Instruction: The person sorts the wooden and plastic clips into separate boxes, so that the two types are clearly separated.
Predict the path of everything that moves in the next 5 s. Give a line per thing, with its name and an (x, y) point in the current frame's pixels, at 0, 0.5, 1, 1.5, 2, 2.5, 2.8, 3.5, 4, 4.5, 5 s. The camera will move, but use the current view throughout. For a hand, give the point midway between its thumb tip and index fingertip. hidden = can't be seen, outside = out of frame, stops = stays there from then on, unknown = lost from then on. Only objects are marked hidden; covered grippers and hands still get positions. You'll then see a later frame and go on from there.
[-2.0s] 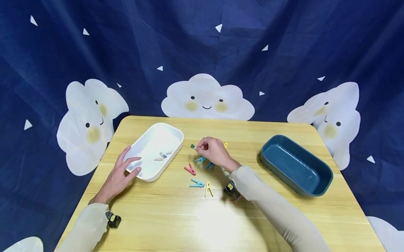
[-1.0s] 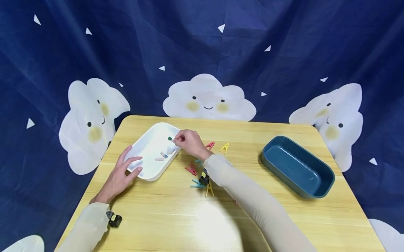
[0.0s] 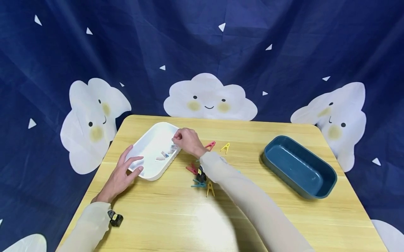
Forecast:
wooden clip with blue decoration: hidden hidden hidden (241, 189) (241, 189) (241, 189) (240, 188) (240, 188) (230, 179) (207, 166) (183, 154)
right hand: (172, 140) (186, 140) (202, 146) (217, 157) (230, 170) (241, 182) (244, 190) (246, 191) (234, 181) (208, 168) (186, 157)

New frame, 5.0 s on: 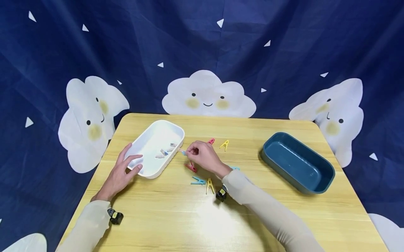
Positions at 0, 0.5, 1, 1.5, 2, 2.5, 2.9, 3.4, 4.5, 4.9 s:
wooden clip with blue decoration: (182, 152) (164, 146) (160, 142) (164, 151) (164, 154) stops
right hand: (185, 155) (168, 149) (163, 144) (161, 144) (167, 144) (181, 149) (196, 156) (208, 162) (239, 190) (241, 196)

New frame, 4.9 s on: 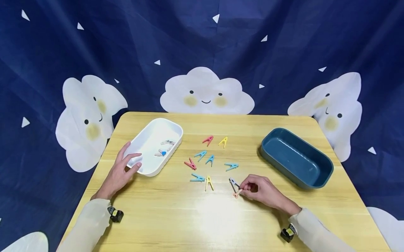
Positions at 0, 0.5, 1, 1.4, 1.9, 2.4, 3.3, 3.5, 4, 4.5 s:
wooden clip with orange decoration: (237, 194) (238, 194) (236, 191) (224, 177) (209, 165) (196, 157) (161, 142) (158, 142) (156, 141) (154, 142)
right hand: (240, 193) (240, 193) (238, 192) (227, 180) (212, 168) (198, 160) (163, 145) (160, 145) (158, 143) (156, 143)

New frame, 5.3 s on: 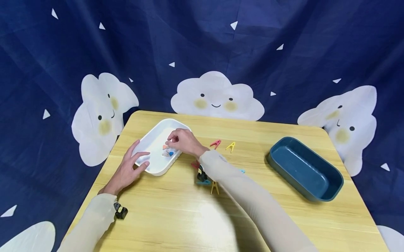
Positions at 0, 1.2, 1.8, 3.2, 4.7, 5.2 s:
left hand: (146, 159) (153, 154) (173, 156) (198, 178) stops
right hand: (165, 143) (194, 143) (215, 147) (287, 154) (337, 177) (336, 181)

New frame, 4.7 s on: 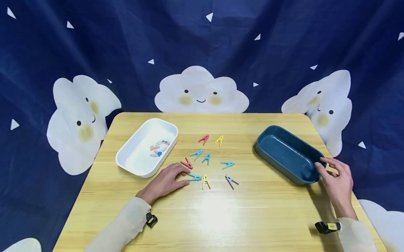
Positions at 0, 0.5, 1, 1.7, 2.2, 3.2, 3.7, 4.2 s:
light blue plastic clip: (196, 178) (195, 177) (199, 173) (215, 169) (228, 164) (264, 152) (271, 150) (276, 150)
dark teal plastic box: (291, 155) (291, 155) (291, 155) (291, 155) (291, 155) (291, 154) (288, 155) (283, 157)
left hand: (188, 178) (188, 178) (192, 174) (208, 170) (222, 164) (257, 152) (265, 149) (270, 151)
right hand: (319, 161) (319, 165) (317, 165) (318, 164) (317, 164) (317, 164) (314, 166) (307, 168)

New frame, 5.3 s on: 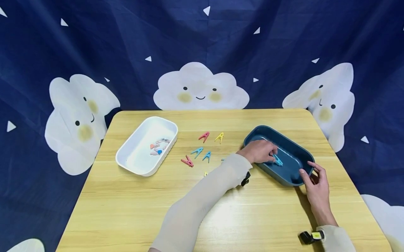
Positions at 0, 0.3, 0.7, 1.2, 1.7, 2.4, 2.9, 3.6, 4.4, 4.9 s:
yellow plastic clip: (206, 174) (206, 174) (206, 174) (206, 174) (206, 174) (206, 179) (210, 180) (222, 171) (251, 155) (265, 150)
left hand: (276, 159) (277, 157) (271, 149) (252, 152) (222, 162) (206, 173) (209, 180) (219, 170) (248, 154) (262, 148)

